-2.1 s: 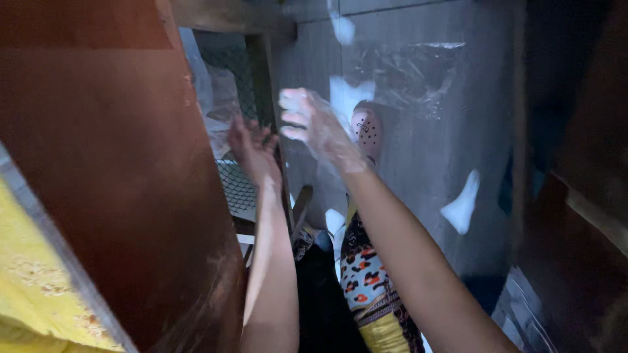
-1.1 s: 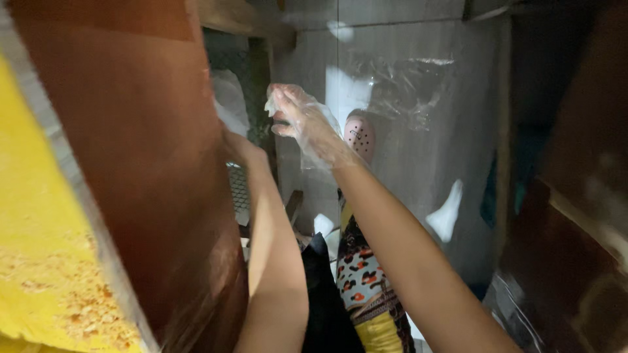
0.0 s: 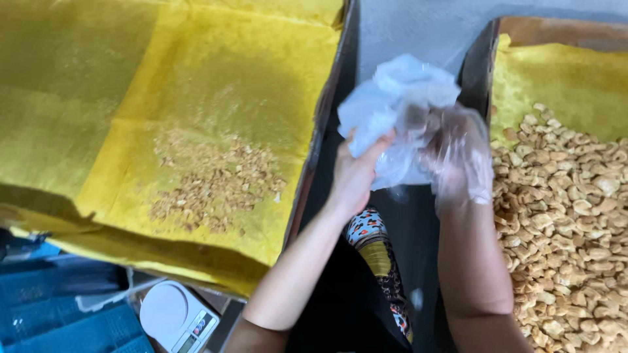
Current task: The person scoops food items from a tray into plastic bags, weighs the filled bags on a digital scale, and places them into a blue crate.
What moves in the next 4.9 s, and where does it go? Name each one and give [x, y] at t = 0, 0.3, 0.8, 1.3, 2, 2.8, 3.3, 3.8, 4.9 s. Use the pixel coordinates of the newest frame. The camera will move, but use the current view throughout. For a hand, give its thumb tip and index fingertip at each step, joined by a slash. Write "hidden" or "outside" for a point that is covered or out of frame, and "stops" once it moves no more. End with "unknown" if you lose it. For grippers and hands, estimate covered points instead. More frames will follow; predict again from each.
white plastic bag: [394, 116] [320, 83] [207, 136] [193, 142] [116, 130] [147, 148] [147, 147] [150, 142] [203, 122]
pile of golden food crumbs: [218, 184] [218, 184] [218, 184] [218, 184] [218, 184] [218, 184] [222, 193] [248, 189] [274, 200]
left hand: [389, 138]/[387, 122] [218, 67]/[231, 49] [129, 109]/[74, 70] [150, 184]/[139, 176] [34, 181]/[32, 167] [70, 168]/[79, 159] [89, 176]/[94, 163] [101, 176]/[100, 161] [144, 117]/[138, 102]
right hand: [442, 120]/[428, 117] outside [249, 114]/[263, 113] [185, 69]/[175, 74] [133, 67]/[116, 39] [212, 133]/[219, 117] [194, 197]/[184, 196] [212, 235]/[203, 241] [294, 135]/[293, 119]

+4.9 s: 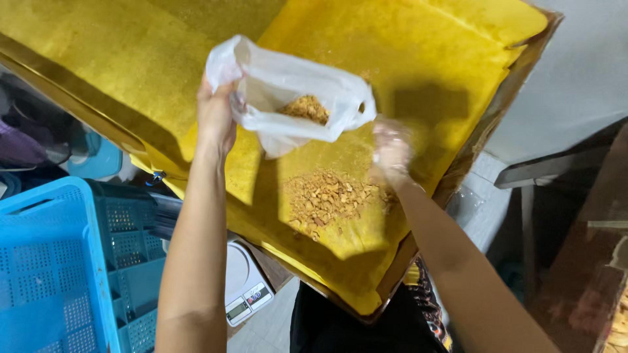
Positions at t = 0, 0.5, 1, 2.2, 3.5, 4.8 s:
white plastic bag: [289, 98] [296, 106] [294, 123] [307, 130] [287, 131] [292, 129]
pile of golden food crumbs: [332, 198] [321, 190] [320, 200] [302, 204] [315, 204] [305, 195]
left hand: [234, 76]/[231, 56] [241, 102]/[236, 81] [265, 147]/[233, 111] [256, 148]/[255, 136] [262, 166]/[231, 117] [264, 164]/[230, 116]
right hand: [370, 135]/[373, 117] [349, 171]/[353, 158] [327, 99]/[352, 66] [291, 199]/[307, 163] [259, 118]/[267, 112] [293, 214]/[282, 199]

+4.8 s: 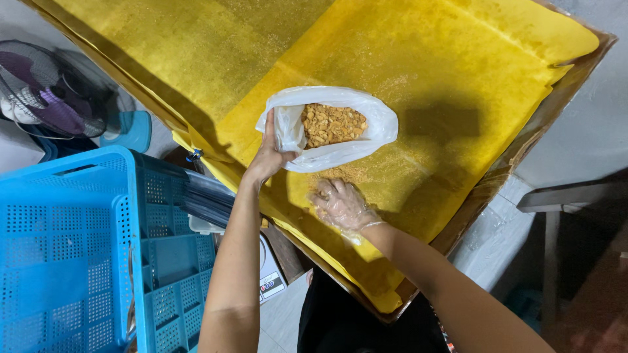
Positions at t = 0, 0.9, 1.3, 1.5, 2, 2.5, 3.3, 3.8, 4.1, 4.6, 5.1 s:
pile of golden food crumbs: [334, 194] [332, 194] [332, 194] [332, 194] [333, 194] [331, 202] [317, 197] [323, 121] [330, 119] stops
right hand: [318, 211]/[309, 195] [318, 139]/[317, 129] [314, 112]/[325, 113] [335, 105]/[319, 103] [336, 176]/[340, 154] [320, 224]/[304, 196] [303, 205]/[299, 198] [319, 126]/[315, 123] [317, 100]/[322, 92] [361, 170]/[350, 156] [339, 232]/[326, 186]

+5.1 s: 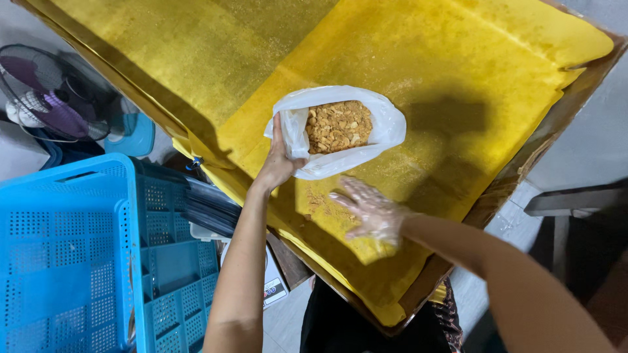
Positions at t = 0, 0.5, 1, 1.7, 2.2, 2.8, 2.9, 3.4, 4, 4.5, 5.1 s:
white plastic bag: [337, 130] [339, 131] [338, 132] [335, 128] [339, 128] [338, 129] [337, 130] [336, 129] [334, 129] [335, 118] [406, 164]
pile of golden food crumbs: [339, 126] [339, 126] [339, 126] [339, 126] [339, 126] [339, 126] [339, 126] [339, 126] [339, 126] [341, 128] [413, 173]
left hand: [306, 164]/[275, 111] [309, 165]/[277, 113] [307, 165]/[278, 112] [308, 164]/[279, 110] [310, 162]/[281, 110] [309, 162]/[281, 111] [309, 163]/[280, 113] [308, 163]/[279, 111] [309, 162]/[279, 109] [305, 143]/[272, 94] [367, 186]/[365, 126]
right hand: [347, 241]/[334, 194] [305, 209]/[301, 203] [344, 194]/[341, 188] [313, 110]/[316, 106] [434, 119]/[436, 110] [355, 208]/[346, 184] [362, 206]/[353, 187] [356, 180]/[354, 174] [344, 114]/[336, 104] [389, 120]/[385, 104] [453, 153]/[449, 154]

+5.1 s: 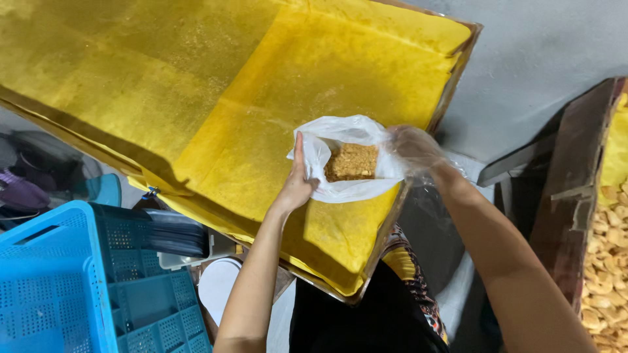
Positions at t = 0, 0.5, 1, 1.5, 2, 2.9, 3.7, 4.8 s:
pile of golden food crumbs: [351, 163] [362, 171] stops
left hand: [315, 183]/[299, 130] [312, 153]/[293, 128] [311, 187]/[307, 161] [311, 215]/[314, 187] [343, 256]/[350, 224] outside/[390, 317] outside outside
right hand: [386, 141]/[384, 144] [403, 128]/[377, 113] [397, 190]/[381, 164] [416, 231]/[402, 199] [442, 298]/[428, 255] outside outside outside

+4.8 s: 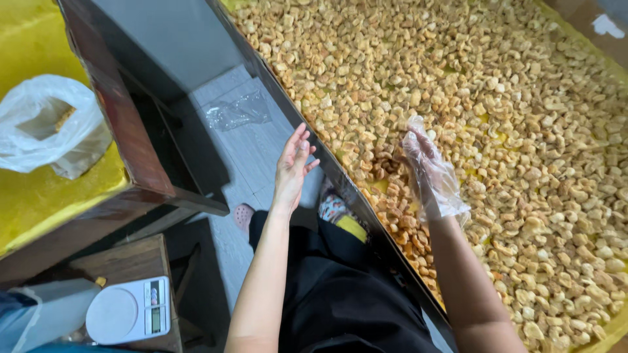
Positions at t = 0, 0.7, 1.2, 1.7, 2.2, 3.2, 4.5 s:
left hand: [303, 143]/[301, 126] [265, 153]/[266, 137] [325, 137]/[324, 124] [360, 130]/[358, 118] [359, 130]/[358, 118] [145, 251]/[144, 226] outside/[168, 348]
right hand: [413, 140]/[413, 128] [361, 122]/[356, 111] [432, 146]/[464, 131] [375, 165]/[382, 139] [422, 141]/[431, 132] [237, 157]/[222, 148] [162, 250]/[167, 244]

